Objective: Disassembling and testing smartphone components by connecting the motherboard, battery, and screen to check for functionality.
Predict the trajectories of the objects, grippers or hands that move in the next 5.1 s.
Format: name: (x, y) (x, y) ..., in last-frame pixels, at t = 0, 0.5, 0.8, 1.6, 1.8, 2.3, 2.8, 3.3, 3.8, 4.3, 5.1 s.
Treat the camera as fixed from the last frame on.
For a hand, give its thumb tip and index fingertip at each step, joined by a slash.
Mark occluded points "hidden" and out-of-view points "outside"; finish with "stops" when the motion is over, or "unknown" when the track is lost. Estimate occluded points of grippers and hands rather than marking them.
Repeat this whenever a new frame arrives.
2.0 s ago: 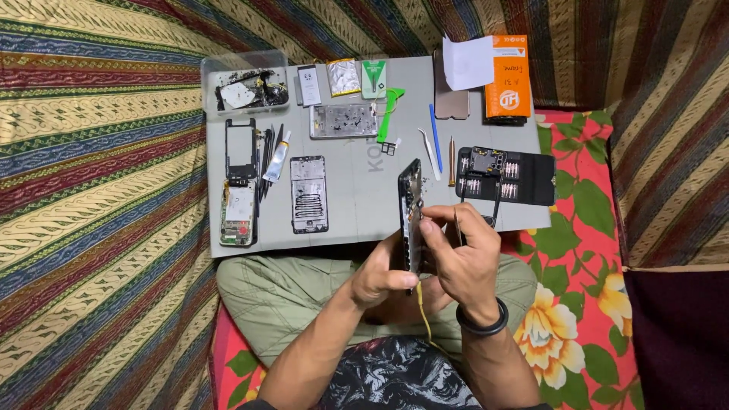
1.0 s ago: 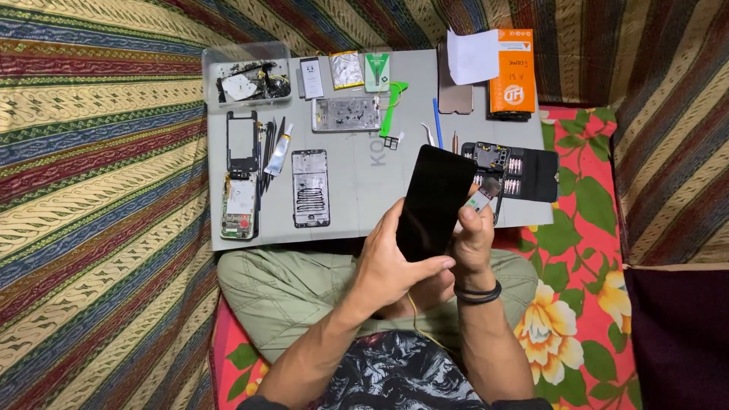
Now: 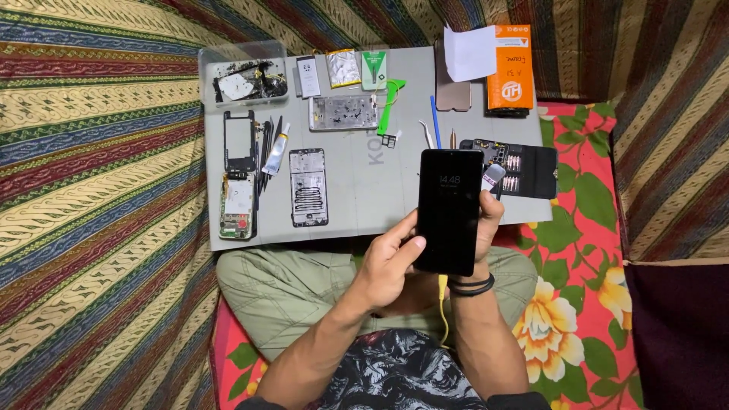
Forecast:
black smartphone with open back: (448, 212) (448, 211) (450, 212) (450, 212) (447, 211) (425, 190) (416, 184) stops
yellow charging cable: (442, 307) (443, 307) (445, 308) (444, 308) (444, 307) (446, 289) (444, 283) stops
small flat metal tool with label: (492, 178) (493, 177) (494, 177) (496, 178) (492, 178) (482, 238) (474, 243) (473, 243) (473, 242) (472, 242) (477, 238)
left hand: (419, 241)/(422, 206) (423, 242)/(426, 206) (422, 243)/(426, 206) (425, 245)/(425, 206) (427, 245)/(423, 205) (411, 227)/(408, 189) (403, 221)/(395, 187) stops
right hand: (491, 197)/(469, 187) (491, 197)/(470, 185) (490, 198)/(471, 186) (491, 200)/(472, 184) (489, 197)/(469, 183) (450, 246)/(453, 233) (435, 252)/(449, 233) (432, 250)/(453, 235) (434, 251)/(454, 236) (430, 249)/(450, 237) (448, 239)/(452, 232)

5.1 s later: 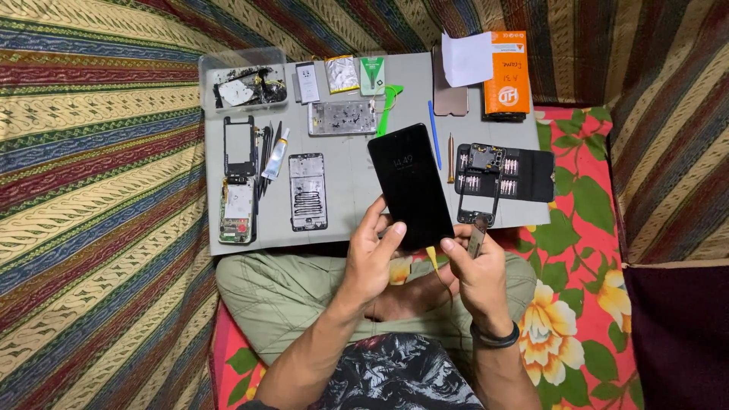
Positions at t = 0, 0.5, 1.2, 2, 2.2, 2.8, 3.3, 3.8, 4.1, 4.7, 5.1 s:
black smartphone with open back: (411, 188) (420, 193) (407, 202) (405, 199) (401, 198) (407, 190) (400, 187) (397, 187) (395, 187) stops
yellow charging cable: (442, 281) (440, 286) (433, 290) (425, 296) (426, 292) (442, 279) (436, 248) (434, 246) (433, 245) stops
small flat metal tool with label: (476, 240) (474, 239) (465, 246) (459, 244) (461, 244) (472, 240) (451, 258) (446, 257) (443, 256) (446, 254) (458, 251)
left hand: (399, 227)/(392, 192) (407, 231)/(401, 193) (388, 199)/(392, 178) (396, 199)/(399, 174) (388, 194)/(403, 178) (423, 243)/(412, 218) (426, 240)/(410, 219) (428, 238)/(410, 220) (424, 237)/(406, 221) (423, 234)/(405, 216) (422, 234)/(405, 215)
right hand: (447, 242)/(451, 234) (445, 245)/(447, 237) (433, 255)/(437, 248) (433, 250)/(431, 244) (430, 247)/(430, 239) (440, 240)/(444, 229) (428, 241)/(438, 239) (426, 239)/(435, 238) (425, 237)/(433, 236) (424, 237)/(430, 233) (424, 244)/(431, 237)

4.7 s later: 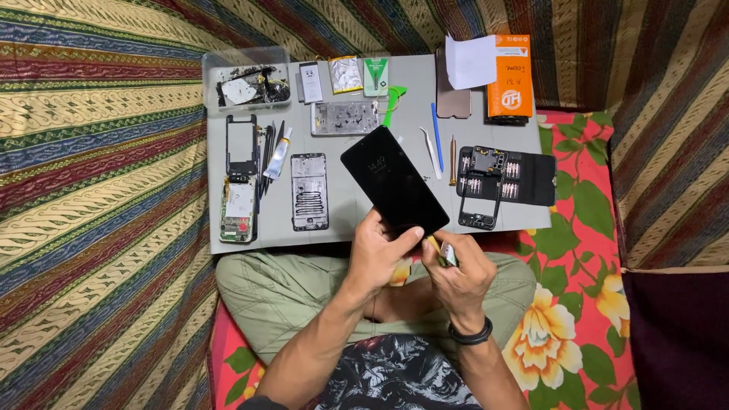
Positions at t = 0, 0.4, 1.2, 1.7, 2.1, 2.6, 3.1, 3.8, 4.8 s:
black smartphone with open back: (395, 184) (395, 184) (400, 186) (401, 187) (404, 188) (401, 188) (410, 194) stops
yellow charging cable: (433, 244) (432, 242) (436, 244) (436, 244) (438, 246) (434, 247) (444, 280) (440, 286) (438, 285)
small flat metal tool with label: (449, 255) (460, 252) (464, 253) (464, 253) (467, 254) (464, 254) (482, 250) stops
left hand: (425, 234)/(408, 216) (424, 234)/(408, 215) (425, 239)/(411, 216) (425, 241)/(412, 210) (426, 245)/(415, 216) (427, 243)/(415, 218) (426, 249)/(417, 222) stops
right hand: (427, 238)/(433, 234) (426, 244)/(434, 237) (429, 246)/(435, 239) (430, 249)/(436, 239) (430, 251)/(439, 244) (427, 248)/(437, 243) (453, 249)/(454, 238) (458, 247)/(449, 236) (456, 244)/(447, 233)

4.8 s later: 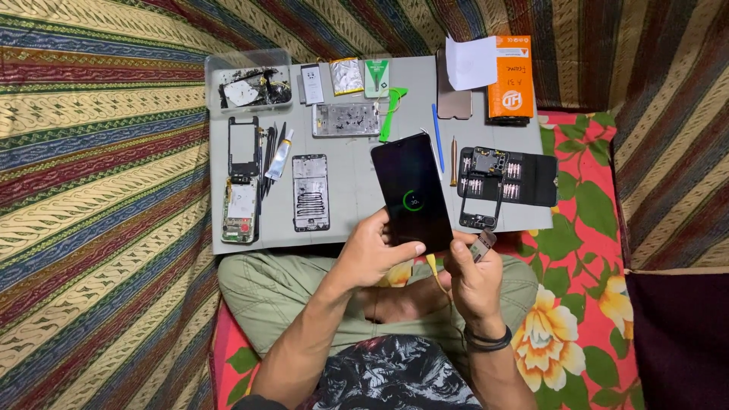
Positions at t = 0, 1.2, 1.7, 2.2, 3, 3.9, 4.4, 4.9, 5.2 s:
black smartphone with open back: (412, 195) (411, 196) (412, 195) (412, 194) (369, 246) (365, 252) (365, 253) (371, 256) (388, 241)
yellow charging cable: (439, 284) (439, 283) (438, 284) (438, 283) (442, 266) (443, 272) (443, 272) (441, 281) (440, 286)
small flat metal tool with label: (482, 246) (481, 247) (481, 246) (481, 246) (455, 326) (454, 334) (455, 334) (452, 320) (466, 292)
left hand: (425, 250)/(417, 222) (424, 251)/(419, 223) (425, 252)/(420, 217) (422, 250)/(419, 216) (393, 269)/(423, 220) (381, 269)/(418, 226) (381, 276)/(415, 234) (367, 271)/(422, 233) (413, 273)/(423, 221)
right hand: (456, 243)/(447, 232) (454, 245)/(447, 233) (455, 243)/(447, 231) (455, 244)/(446, 232) (427, 290)/(431, 281) (426, 291)/(429, 285) (426, 294)/(430, 287) (421, 298)/(432, 289) (432, 284)/(444, 267)

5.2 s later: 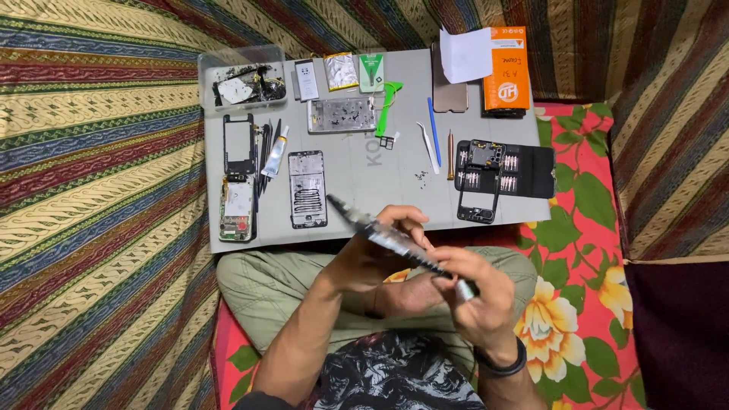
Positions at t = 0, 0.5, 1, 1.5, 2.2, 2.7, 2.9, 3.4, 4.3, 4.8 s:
black smartphone with open back: (387, 239) (419, 206) (419, 204) (418, 203) (416, 202) (409, 200) (411, 198) (411, 199) (402, 206) (402, 205)
yellow charging cable: (441, 283) (440, 290) (438, 289) (436, 290) (432, 291) (430, 288) (429, 289) (428, 289) (421, 291) (420, 289)
small flat metal tool with label: (466, 289) (476, 249) (473, 246) (472, 245) (467, 242) (463, 245) (465, 242) (463, 241) (454, 248) (453, 248)
left hand: (413, 271)/(422, 218) (421, 259)/(421, 238) (419, 259)/(425, 228) (418, 260)/(424, 231) (412, 237)/(422, 211) (411, 227)/(408, 192) (406, 225)/(408, 188) (402, 227)/(410, 190) (382, 185)/(393, 176) (383, 183)/(394, 176)
right hand: (432, 281)/(444, 264) (456, 252)/(450, 247) (456, 249)/(449, 244) (455, 249)/(447, 245) (451, 246)/(444, 241) (446, 247)/(444, 239) (447, 244)/(443, 236) (444, 245)/(439, 238) (432, 250)/(430, 243) (431, 251)/(430, 245)

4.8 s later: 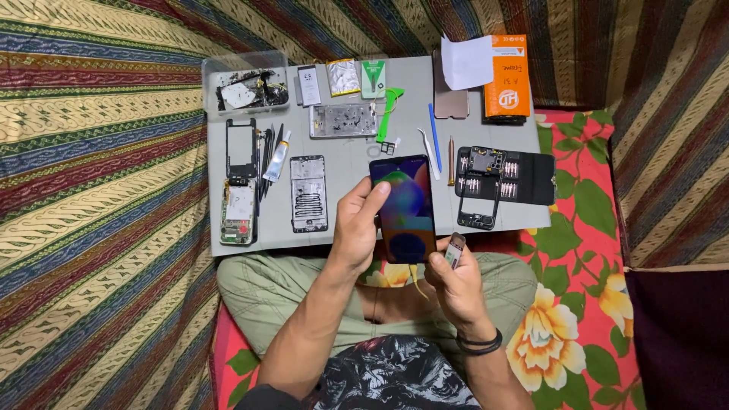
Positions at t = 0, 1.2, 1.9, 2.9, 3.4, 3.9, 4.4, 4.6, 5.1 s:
black smartphone with open back: (403, 208) (403, 208) (397, 207) (409, 207) (408, 207) (408, 207) (396, 208) (380, 214) (381, 212)
yellow charging cable: (420, 292) (421, 291) (423, 271) (425, 283) (424, 283) (424, 283) (425, 288) (426, 290) (427, 296)
small flat metal tool with label: (453, 252) (454, 250) (449, 253) (458, 247) (458, 247) (458, 246) (438, 264) (413, 267) (501, 227)
left hand: (384, 186)/(396, 179) (387, 183)/(392, 178) (389, 200)/(384, 179) (402, 208)/(400, 191) (400, 207)/(400, 188) (400, 205)/(397, 186) (402, 213)/(374, 188) (371, 200)/(381, 187) (338, 187)/(389, 177)
right hand: (432, 254)/(430, 248) (432, 251)/(432, 246) (422, 251)/(427, 247) (435, 247)/(435, 243) (438, 248)/(437, 243) (438, 247)/(436, 244) (419, 253)/(424, 244) (395, 262)/(404, 251) (482, 216)/(500, 209)

